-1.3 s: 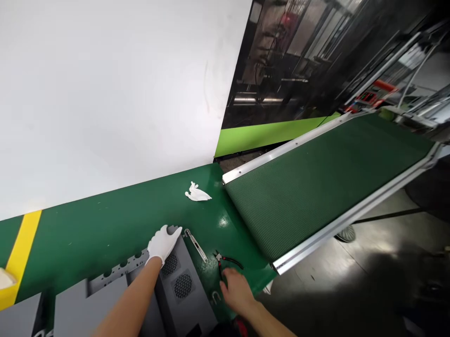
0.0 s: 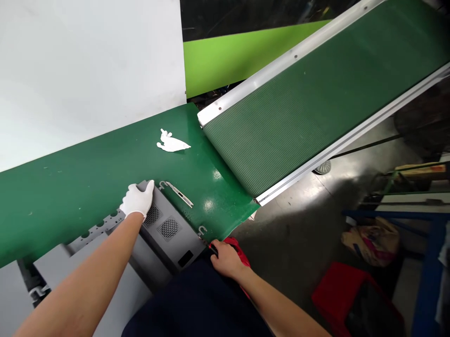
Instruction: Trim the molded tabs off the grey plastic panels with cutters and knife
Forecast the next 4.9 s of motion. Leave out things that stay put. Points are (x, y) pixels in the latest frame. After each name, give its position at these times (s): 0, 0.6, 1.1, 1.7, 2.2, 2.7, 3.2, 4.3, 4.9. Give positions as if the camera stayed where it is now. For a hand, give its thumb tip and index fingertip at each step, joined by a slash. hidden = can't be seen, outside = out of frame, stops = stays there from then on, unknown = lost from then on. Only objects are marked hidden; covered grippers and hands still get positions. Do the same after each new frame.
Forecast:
grey plastic panel with round vents: (125, 271) (125, 270) (123, 268) (125, 261) stops
black and red cutters: (212, 247) (213, 247) (209, 244) (208, 243) (209, 243) (212, 235) (180, 208) (166, 196) (167, 193)
left hand: (153, 181)/(137, 187) (154, 181)/(138, 186) (155, 181)/(139, 186) (158, 183)/(142, 182) (207, 232)/(204, 234) (212, 213)/(207, 218) (157, 173)/(158, 177) (171, 182)/(165, 189) (173, 180)/(163, 187)
right hand: (215, 257)/(211, 249) (216, 256)/(210, 248) (212, 251)/(209, 247) (210, 249)/(211, 246) (211, 248)/(212, 246) (214, 242)/(216, 240) (174, 212)/(185, 213) (157, 196)/(174, 205) (162, 194)/(174, 203)

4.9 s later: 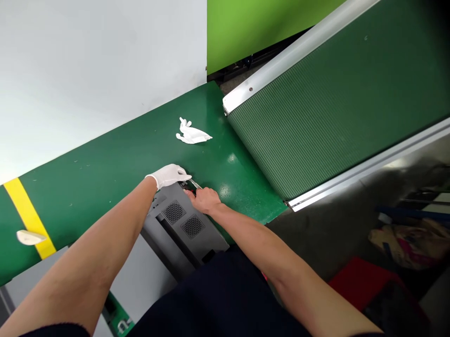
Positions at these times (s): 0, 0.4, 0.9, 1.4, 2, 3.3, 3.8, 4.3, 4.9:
grey plastic panel with round vents: (158, 257) (158, 257) (158, 257) (160, 270) (181, 243) (186, 234) stops
black and red cutters: (188, 189) (220, 197) (236, 220) (231, 227) (192, 288) outside (168, 314) (193, 311) (190, 296)
small grey hook-shaped tab: hidden (130, 169) (121, 190) (128, 195) stops
small grey hook-shaped tab: (184, 180) (134, 167) (118, 183) (127, 177) stops
small grey hook-shaped tab: (122, 327) hidden hidden hidden outside (155, 333) (153, 329) (150, 336) (153, 330)
small grey hook-shaped tab: hidden hidden hidden (64, 300) (100, 285) (107, 280) (110, 278) (110, 277) (114, 271)
left hand: (195, 178)/(184, 184) (133, 163)/(129, 166) (62, 189)/(94, 181) (105, 299)/(119, 299) (148, 300)/(160, 278) (166, 301)/(173, 296) (167, 299)/(172, 302) (167, 299)/(172, 300) (171, 296)/(173, 299)
right hand: (184, 191)/(195, 199) (218, 187)/(217, 204) (235, 213)/(233, 228) (225, 229)/(229, 236) (192, 307)/(193, 301) outside outside/(173, 322) (199, 335)/(193, 306) (188, 311)/(187, 300)

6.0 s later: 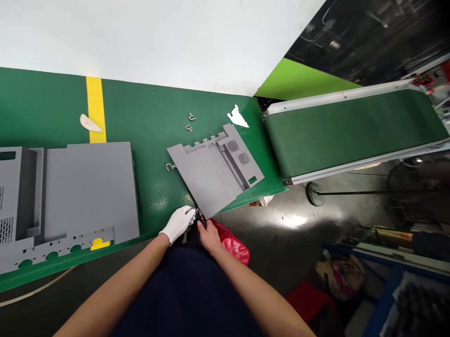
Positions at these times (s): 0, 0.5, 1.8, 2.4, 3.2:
small grey hook-shaped tab: (194, 213) (195, 213) (195, 214) (194, 213) (172, 190)
left hand: (196, 211)/(194, 217) (197, 210)/(194, 215) (200, 210)/(195, 213) (200, 210)/(194, 213) (169, 191)/(169, 188)
right hand: (199, 222)/(201, 223) (196, 224)/(197, 226) (198, 224)/(199, 224) (198, 222)/(200, 224) (196, 232)/(194, 237)

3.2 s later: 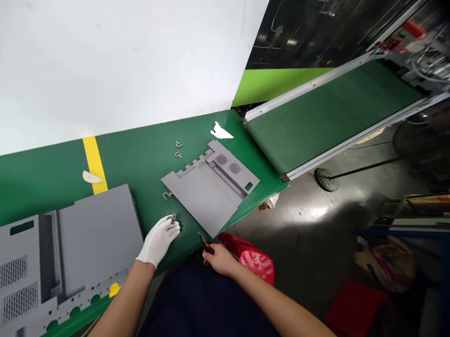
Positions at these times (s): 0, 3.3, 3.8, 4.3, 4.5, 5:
grey plastic panel with round vents: (210, 185) (215, 142) (211, 144) (217, 137) (214, 140) (213, 140)
black and red cutters: (206, 245) hidden hidden (253, 119) stops
small grey hook-shaped tab: (167, 196) (225, 116) (236, 106) (249, 93) (246, 96) (248, 93)
left hand: (170, 221)/(170, 217) (205, 133)/(193, 134) (234, 105)/(222, 124) (236, 93)/(225, 117) (232, 96)/(223, 119) (233, 94)/(223, 114)

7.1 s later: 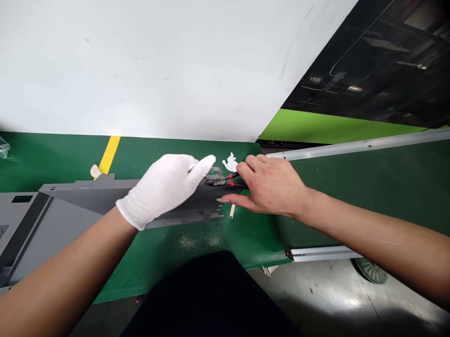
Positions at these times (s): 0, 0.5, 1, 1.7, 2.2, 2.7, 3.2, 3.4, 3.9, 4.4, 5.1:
grey plastic panel with round vents: (151, 204) (152, 206) (158, 208) (156, 210) (152, 212) (153, 210) (156, 211) stops
black and red cutters: (231, 181) (231, 180) (235, 179) (234, 174) (234, 176) (235, 177) (236, 175) (240, 174) (243, 176) (237, 177) (236, 177)
small grey hook-shaped tab: (217, 172) (214, 173) (211, 169) (205, 169) (207, 170) (208, 169) (204, 166) (198, 161) stops
left hand: (211, 164)/(191, 182) (213, 170)/(208, 181) (214, 168)/(207, 179) (212, 165)/(206, 176) (211, 166)/(203, 178) (211, 167)/(205, 179) (210, 164)/(204, 175) (209, 158)/(202, 171) (203, 152)/(196, 171) stops
right hand: (223, 200)/(244, 177) (224, 192)/(244, 173) (224, 190)/(243, 170) (223, 192)/(238, 166) (228, 188)/(239, 164) (225, 191)/(243, 170) (224, 185)/(244, 167) (228, 185)/(246, 167) (228, 185)/(245, 169) (225, 186)/(242, 171) (225, 186)/(244, 172)

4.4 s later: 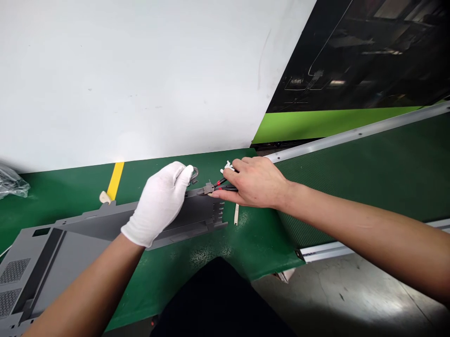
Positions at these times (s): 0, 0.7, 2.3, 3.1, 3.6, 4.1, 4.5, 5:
grey plastic panel with round vents: (155, 223) (155, 223) (200, 223) (192, 219) (188, 217) (188, 216) (185, 212) (185, 213)
black and red cutters: (219, 186) (218, 187) (256, 217) (246, 219) stops
silver utility knife: (236, 213) (236, 213) (236, 213) (230, 192) (195, 157) (191, 161) (189, 161) (188, 160)
left hand: (190, 170)/(186, 186) (190, 170)/(184, 186) (199, 177)/(184, 192) (193, 186)/(171, 184) (194, 183)/(168, 162) (194, 185)/(172, 162) (171, 149)/(174, 164) (184, 143)/(189, 155)
right hand: (214, 195)/(232, 179) (214, 195)/(234, 180) (243, 213)/(247, 212) (229, 187)/(225, 187) (197, 157)/(212, 170) (193, 158)/(212, 170) (191, 159)/(212, 171) (190, 160)/(211, 170)

